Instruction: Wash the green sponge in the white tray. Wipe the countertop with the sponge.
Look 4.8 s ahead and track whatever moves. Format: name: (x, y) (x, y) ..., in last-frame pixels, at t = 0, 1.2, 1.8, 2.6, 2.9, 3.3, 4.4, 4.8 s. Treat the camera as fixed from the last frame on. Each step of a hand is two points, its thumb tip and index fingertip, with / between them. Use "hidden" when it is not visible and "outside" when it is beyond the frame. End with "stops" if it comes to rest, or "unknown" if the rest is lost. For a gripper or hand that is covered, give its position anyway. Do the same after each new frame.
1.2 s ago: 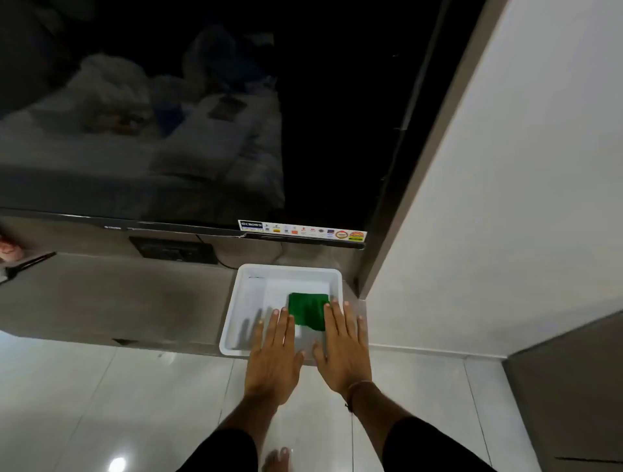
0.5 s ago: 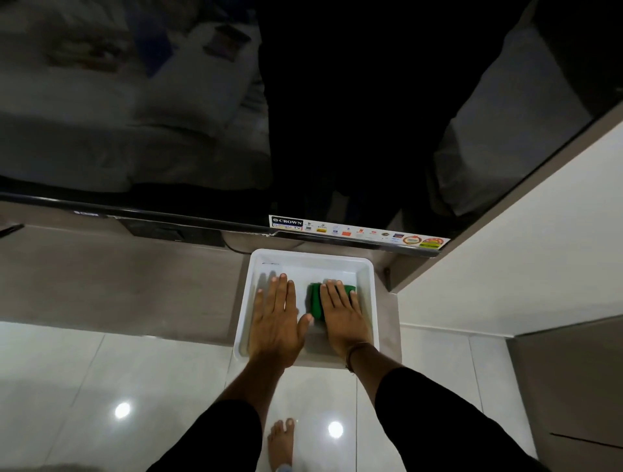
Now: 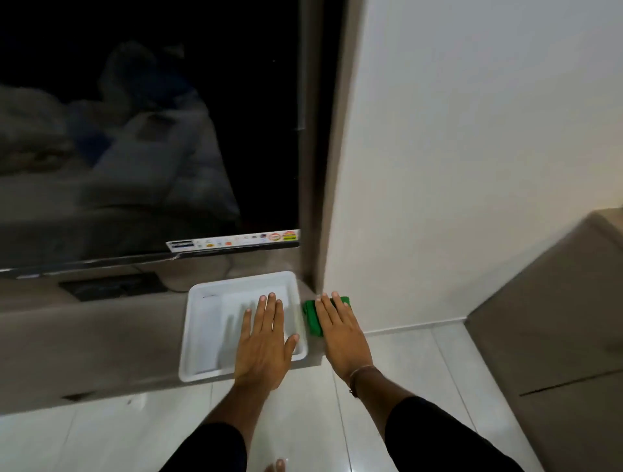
green sponge: (326, 315) outside outside outside outside outside outside outside
left hand: (299, 331)/(276, 299) outside outside outside outside outside outside outside
right hand: (325, 331)/(322, 296) outside outside outside outside outside outside outside

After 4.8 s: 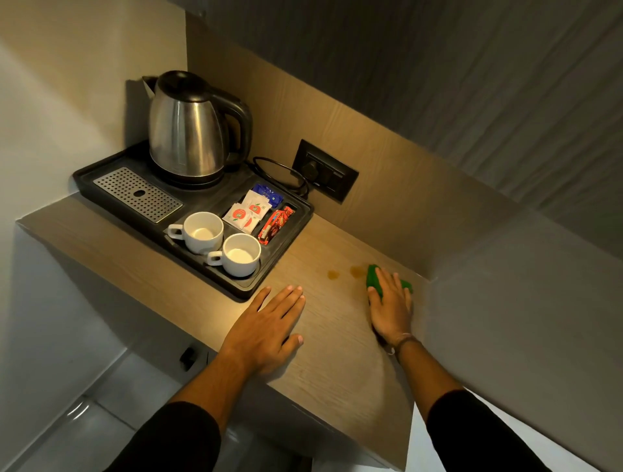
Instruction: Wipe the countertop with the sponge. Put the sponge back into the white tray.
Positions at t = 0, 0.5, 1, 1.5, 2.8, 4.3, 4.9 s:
green sponge: (387, 283) (365, 280) (360, 289) (361, 302) (360, 365) hidden hidden
right hand: (372, 290)/(377, 270) (357, 293)/(357, 270) (352, 300)/(350, 276) (351, 305)/(352, 281) (350, 385)/(353, 341) unknown

